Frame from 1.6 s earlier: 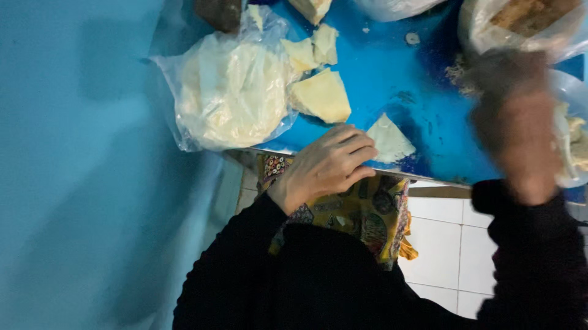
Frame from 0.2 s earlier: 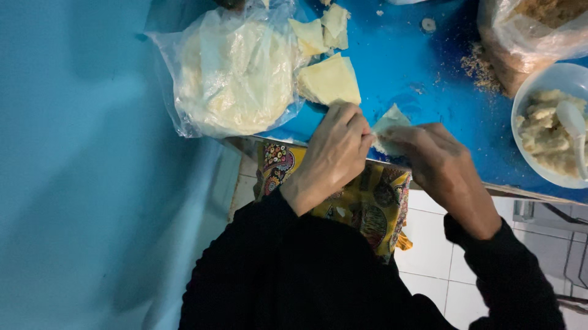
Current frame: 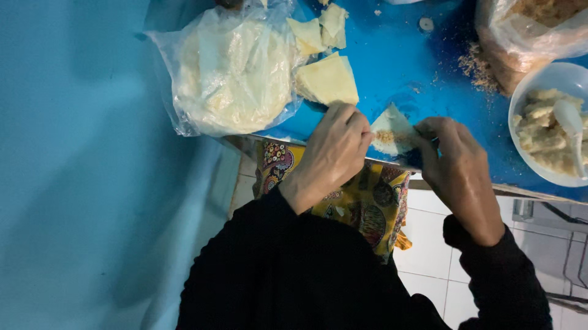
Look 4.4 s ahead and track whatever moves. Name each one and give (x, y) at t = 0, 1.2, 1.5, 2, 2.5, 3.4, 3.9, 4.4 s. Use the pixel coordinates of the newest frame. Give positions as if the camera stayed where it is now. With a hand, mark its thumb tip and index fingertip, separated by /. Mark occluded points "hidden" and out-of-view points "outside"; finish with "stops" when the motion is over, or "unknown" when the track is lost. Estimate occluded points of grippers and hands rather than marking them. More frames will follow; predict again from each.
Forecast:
triangular pastry wrapper: (392, 133) (392, 120) (392, 115) (393, 113) (397, 119) (394, 120) (392, 114) (392, 89)
left hand: (372, 135)/(364, 133) (376, 129)/(381, 122) (381, 145)/(388, 135) (384, 134)/(388, 128) (377, 127)/(387, 122) (376, 127)/(382, 117) (396, 134)/(381, 100) (314, 79)/(320, 51)
right hand: (419, 139)/(422, 129) (400, 129)/(401, 106) (406, 132)/(408, 106) (402, 124)/(405, 96) (400, 132)/(411, 103) (400, 127)/(406, 87) (407, 142)/(407, 99) (401, 86)/(404, 48)

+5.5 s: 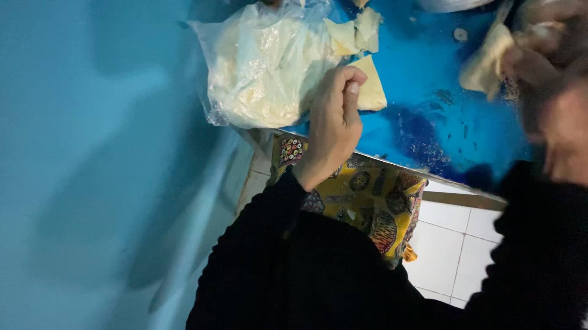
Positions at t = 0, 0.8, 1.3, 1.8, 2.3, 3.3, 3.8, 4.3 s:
triangular pastry wrapper: (485, 62) (415, 148) (418, 144) (418, 144) (418, 144) (411, 140) (415, 145) (415, 145)
left hand: (356, 83)/(361, 78) (395, 175)/(398, 159) (397, 171)/(398, 157) (398, 172)/(400, 157) (398, 172)/(400, 157) (394, 170)/(400, 154) (393, 172)/(397, 158) (387, 145)/(389, 135)
right hand: (489, 55)/(491, 42) (436, 142)/(412, 117) (504, 113)/(502, 63) (471, 130)/(504, 64) (432, 99)/(459, 48) (416, 155)/(407, 122) (585, 36)/(571, 30) unknown

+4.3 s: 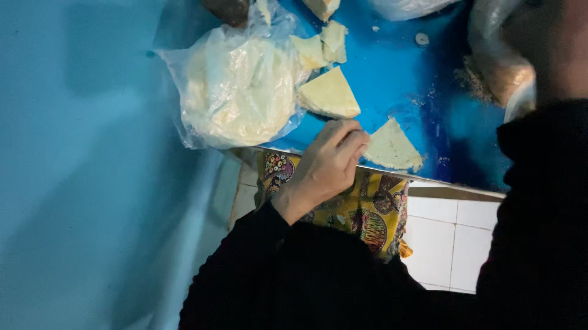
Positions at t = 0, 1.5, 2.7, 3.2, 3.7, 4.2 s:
triangular pastry wrapper: (392, 147) (390, 144) (398, 138) (393, 127) (387, 136) (392, 125)
left hand: (366, 150)/(367, 140) (375, 170)/(383, 149) (382, 140)/(387, 133) (377, 138)/(385, 125) (375, 164)/(371, 152) (380, 116)/(369, 70)

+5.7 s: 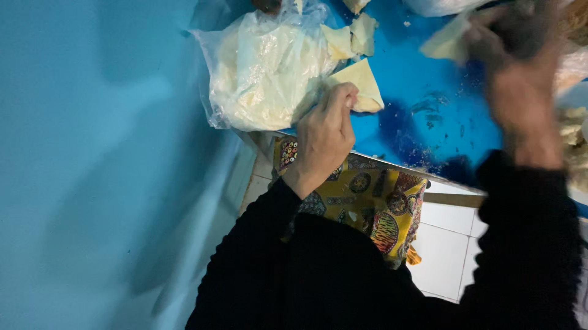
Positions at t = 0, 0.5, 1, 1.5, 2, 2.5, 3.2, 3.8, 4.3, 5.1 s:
triangular pastry wrapper: (448, 40) (407, 145) (407, 145) (407, 145) (407, 145) (404, 150) (404, 150) (404, 150) (398, 146) (403, 146)
left hand: (349, 101)/(353, 90) (392, 174)/(391, 156) (385, 173)/(392, 155) (386, 172)/(387, 157) (390, 171)/(387, 158) (390, 174)/(388, 158) (384, 173)/(387, 161) (384, 161)/(374, 151) (381, 158)/(374, 153) (389, 172)/(400, 155)
right hand: (447, 56)/(456, 33) (476, 165)/(496, 127) (532, 198)/(534, 184) (425, 155)/(407, 130) (435, 141)/(419, 125) (417, 165)/(403, 131) (553, 2)/(570, 13) (510, 69)/(521, 63) (411, 171)/(407, 155) (418, 164)/(428, 148)

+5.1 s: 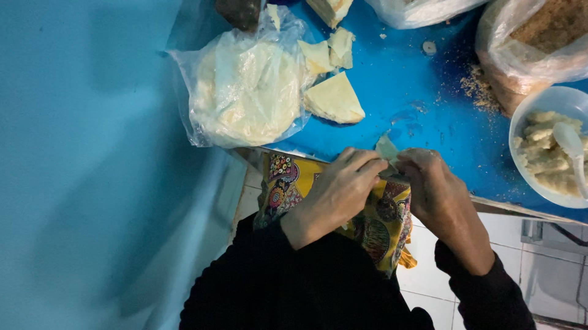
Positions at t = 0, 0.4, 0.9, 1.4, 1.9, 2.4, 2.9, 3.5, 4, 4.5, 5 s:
triangular pastry wrapper: (387, 154) (386, 147) (386, 145) (386, 141) (384, 150) (378, 134) hidden hidden hidden hidden hidden
triangular pastry wrapper: hidden hidden hidden hidden hidden hidden (334, 97) (338, 97) (347, 92) (428, 99) (412, 146)
left hand: (375, 180)/(385, 163) (372, 161)/(381, 153) (374, 168)/(379, 159) (368, 157)/(378, 142) (370, 168)/(374, 154) (350, 124)/(347, 89) (322, 114)/(325, 90) (322, 115)/(330, 100) (346, 128)/(355, 115) (383, 127)/(368, 80) (393, 133)/(395, 113)
right hand: (402, 172)/(411, 156) (393, 172)/(401, 145) (397, 168)/(400, 144) (397, 157)/(400, 130) (406, 168)/(401, 144) (394, 137)/(397, 99) (350, 113)/(343, 73) (357, 106)/(344, 70) (362, 85)/(361, 47) (442, 82)/(447, 27) (423, 130)/(417, 88)

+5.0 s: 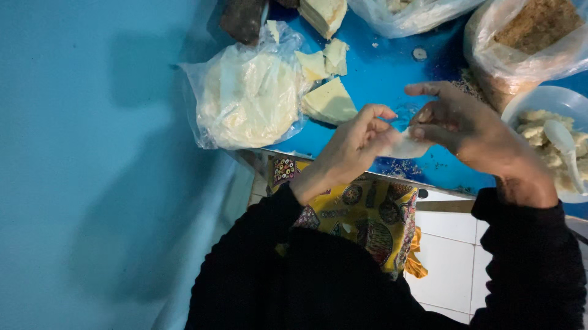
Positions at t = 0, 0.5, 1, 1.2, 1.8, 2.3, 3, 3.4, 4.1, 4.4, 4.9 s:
triangular pastry wrapper: (404, 145) (416, 115) (410, 116) (414, 115) (393, 138) (393, 132) stops
torn pastry wrapper scrap: (335, 55) (335, 55) (335, 55) (335, 55) (336, 56) (351, 49) (391, 140) (393, 142) (393, 150) stops
left hand: (389, 135)/(390, 116) (406, 118)/(404, 112) (405, 112)/(403, 108) (403, 127)/(402, 123) (391, 161)/(389, 152) (392, 156)/(394, 148) (386, 161)/(383, 154) (382, 159)/(383, 154) (379, 158)/(377, 152) (373, 151)/(380, 139) (378, 167)/(383, 153)
right hand: (417, 131)/(411, 92) (419, 123)/(427, 73) (420, 121)/(432, 75) (428, 119)/(432, 79) (357, 70)/(346, 37) (369, 42)/(365, 7) (405, 139)/(417, 95) (406, 151)/(400, 111) (462, 140)/(468, 113) (442, 129)/(459, 103) (461, 169)/(478, 130)

